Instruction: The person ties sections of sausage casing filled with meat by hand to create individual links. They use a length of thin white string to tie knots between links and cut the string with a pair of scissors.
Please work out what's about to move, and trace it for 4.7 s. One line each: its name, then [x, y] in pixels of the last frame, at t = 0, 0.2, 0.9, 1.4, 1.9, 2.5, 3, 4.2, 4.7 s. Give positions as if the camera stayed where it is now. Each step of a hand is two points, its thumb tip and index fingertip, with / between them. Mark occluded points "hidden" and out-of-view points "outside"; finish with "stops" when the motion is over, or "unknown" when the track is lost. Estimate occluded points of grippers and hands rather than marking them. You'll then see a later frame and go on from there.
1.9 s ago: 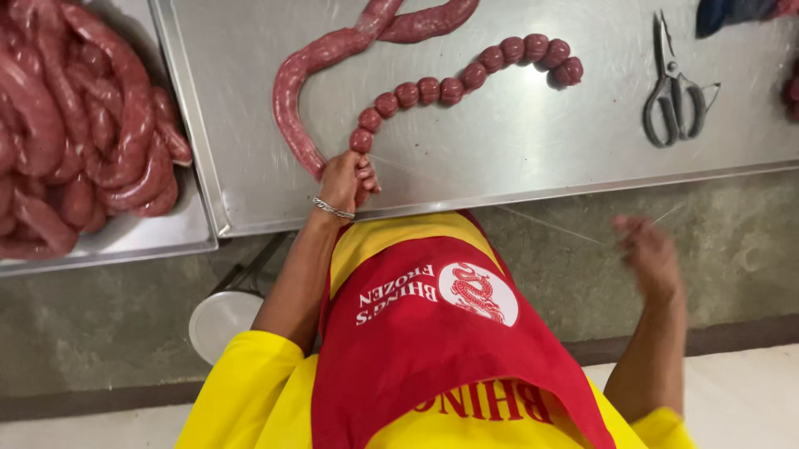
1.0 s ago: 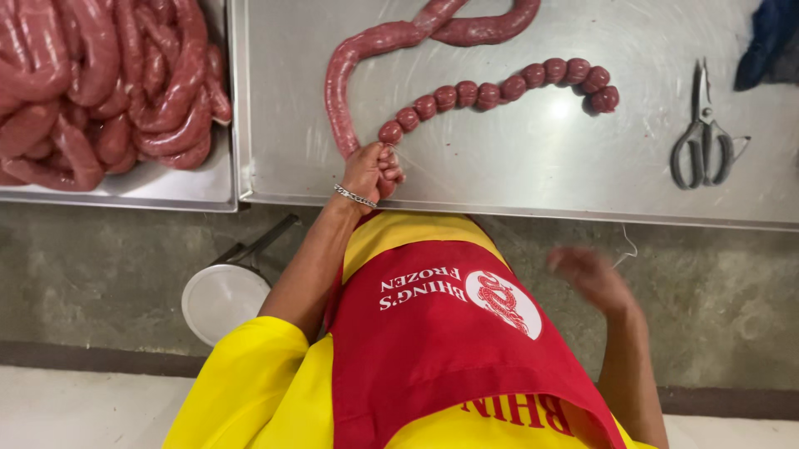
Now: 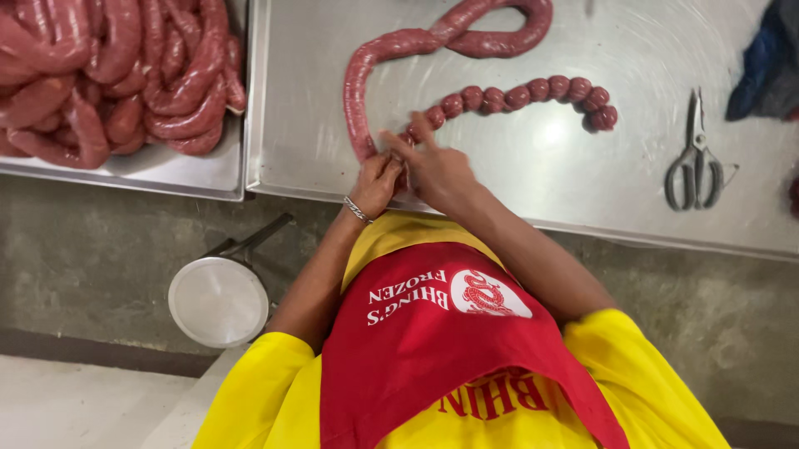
long meat-filled sausage casing: [399, 42] [394, 50] [393, 53] [403, 60] [411, 58] [422, 57] [423, 57] [409, 51] [409, 64]
chain of tied sausage links: [514, 97] [510, 106] [510, 108] [489, 120] [491, 116] [528, 107] [528, 107] [484, 111] [699, 153]
black-handled scissors: [695, 153] [695, 153] [695, 153] [695, 153] [667, 162] [508, 214] [467, 209] [697, 179] [697, 179]
thin white string: [549, 258] [543, 263] [520, 282] [557, 269] [435, 196] hidden hidden hidden hidden
left hand: [402, 160]/[408, 173] [414, 156]/[426, 163] [404, 154]/[409, 161] [396, 155]/[406, 156] [396, 164]/[399, 167] [412, 160]/[422, 168] [412, 173]/[426, 175] [406, 194]/[410, 197] [396, 190]/[402, 189]
right hand: [431, 172]/[408, 125] [456, 192]/[424, 145] [591, 351]/[584, 347] [657, 305]/[662, 319] [631, 196]/[657, 189] [520, 251]/[498, 223] [472, 238]/[466, 218] [500, 117]/[496, 100] [748, 140]/[740, 127]

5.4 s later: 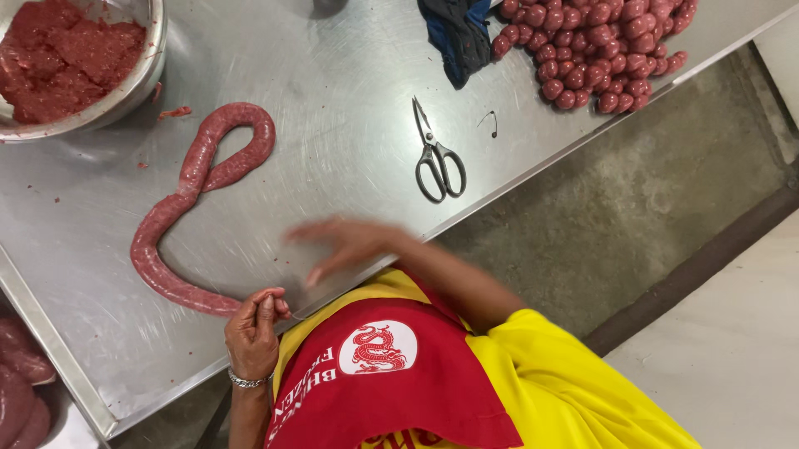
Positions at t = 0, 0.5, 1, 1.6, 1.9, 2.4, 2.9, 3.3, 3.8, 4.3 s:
long meat-filled sausage casing: [175, 205] [193, 208] [201, 205] [207, 204] [209, 200] [213, 194] [211, 202] [206, 205] [203, 208] [210, 197]
thin white string: [303, 312] [315, 270] [420, 260] [327, 264] [328, 259] [359, 262] [375, 270] [389, 277] [408, 286] [503, 218]
left hand: [269, 300]/[280, 292] [277, 282]/[285, 278] [268, 269]/[279, 273] [307, 263]/[301, 242] [310, 271]/[306, 249] [299, 264]/[311, 265] [318, 264]/[323, 249] [307, 271]/[315, 265] [296, 254]/[306, 261] [283, 293]/[258, 252]
right hand: [321, 283]/[296, 240] [487, 186]/[477, 192] [441, 252]/[451, 251] [299, 284]/[300, 275] [309, 248]/[323, 246] [397, 249]/[403, 248] [322, 284]/[322, 276] [355, 271]/[365, 267] [442, 298]/[448, 301] [546, 201]/[544, 198]

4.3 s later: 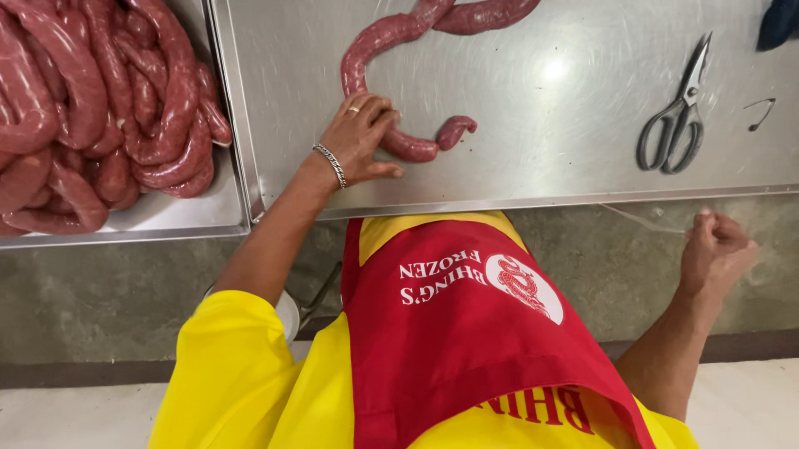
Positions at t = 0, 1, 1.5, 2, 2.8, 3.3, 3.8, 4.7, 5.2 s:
long meat-filled sausage casing: [393, 30] [393, 137] [387, 187] [384, 167] [401, 159] [437, 165] [412, 167] [420, 176] [358, 173]
left hand: [402, 172]/[403, 117] [364, 148]/[369, 128] [347, 203]/[350, 183] [370, 178]/[363, 158] [382, 190]/[366, 152] [362, 174]/[346, 169] [361, 172]/[350, 169] [348, 183]/[349, 154] [426, 181]/[425, 156]
right hand: [696, 224]/[693, 220] [531, 145]/[527, 113] [448, 117]/[457, 63] unknown

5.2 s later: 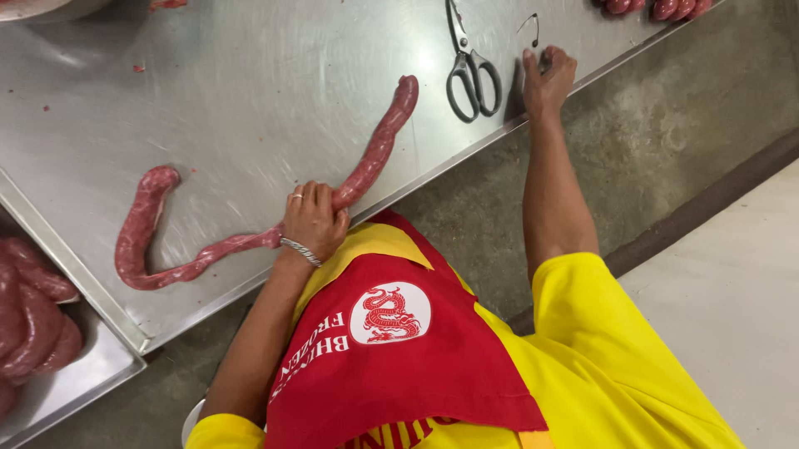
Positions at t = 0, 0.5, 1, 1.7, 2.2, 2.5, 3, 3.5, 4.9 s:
open safety pin: [532, 29] [528, 30] [524, 31] [329, 205] [276, 213] [262, 218] [270, 216] [284, 208] [365, 112]
left hand: [343, 211]/[329, 189] [353, 213]/[324, 205] [350, 213]/[322, 186] [348, 210]/[330, 197] stops
right hand: [529, 49]/[548, 43] [575, 15]/[577, 8] [542, 37]/[554, 27] [401, 176]/[395, 167] [376, 169]/[379, 162] [360, 172]/[362, 165] [359, 172]/[360, 167] [375, 171]/[381, 165] [414, 86]/[416, 86]

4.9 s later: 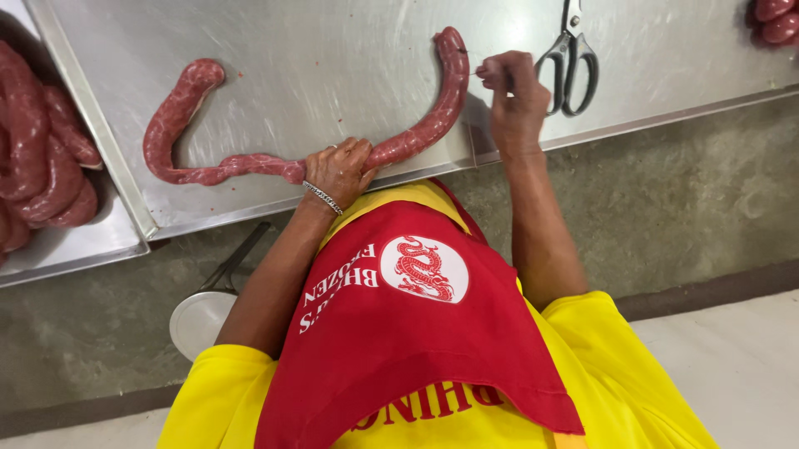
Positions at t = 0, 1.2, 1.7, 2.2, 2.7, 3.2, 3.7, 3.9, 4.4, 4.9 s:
long meat-filled sausage casing: [293, 170] [297, 170] [310, 164] [278, 176] [280, 177] [290, 180] [291, 172] [292, 178] stops
black-handled scissors: [571, 44] [571, 44] [571, 44] [571, 44] [571, 44] [564, 63] [618, 49] stops
thin white string: hidden hidden hidden hidden hidden [433, 157] [429, 137] [493, 117] [523, 160] [552, 200]
open safety pin: [472, 62] [500, 103] [519, 99] [548, 122] [652, 76] [695, 73] stops
left hand: [376, 171]/[364, 152] [404, 165]/[379, 156] [408, 149]/[399, 127] [322, 101]/[351, 116] [347, 129]/[349, 135] [415, 131]/[388, 104] [404, 115]/[418, 120] [405, 106]/[420, 120] [437, 128]/[438, 140] [429, 123]/[427, 146]
right hand: [489, 62]/[491, 62] [480, 96]/[481, 82] [494, 108]/[496, 93] [540, 117]/[540, 108] [660, 86]/[652, 80] [517, 125]/[533, 101] [458, 149]/[451, 135] [627, 141]/[616, 142] [470, 118]/[453, 68] [604, 218]/[596, 208]

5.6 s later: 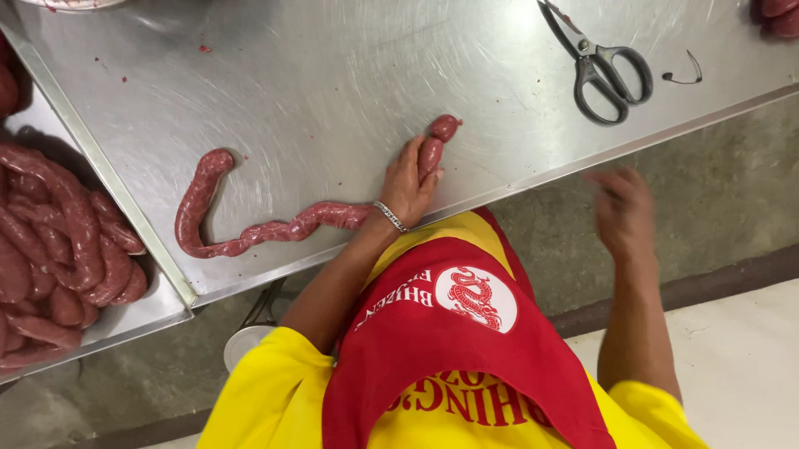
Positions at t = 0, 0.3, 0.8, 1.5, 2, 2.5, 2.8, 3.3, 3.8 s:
thin white string: [603, 189] [622, 183] [657, 172] [549, 180] [486, 185] [561, 203] [530, 192] [464, 167] [567, 206]
left hand: [441, 164]/[425, 137] [424, 141]/[431, 147] [430, 141]/[437, 165] [408, 151]/[423, 143] [416, 144]/[419, 175] [401, 130]/[415, 148] [418, 148]/[413, 148] [401, 148]/[411, 167] [389, 133]/[403, 148]
right hand: [597, 187]/[582, 179] [470, 98]/[444, 59] [608, 192]/[597, 193] [670, 134]/[655, 134] [535, 185]/[529, 182] [596, 239]/[594, 242] [652, 128]/[642, 122] [515, 183]/[499, 168] [603, 249]/[600, 254]

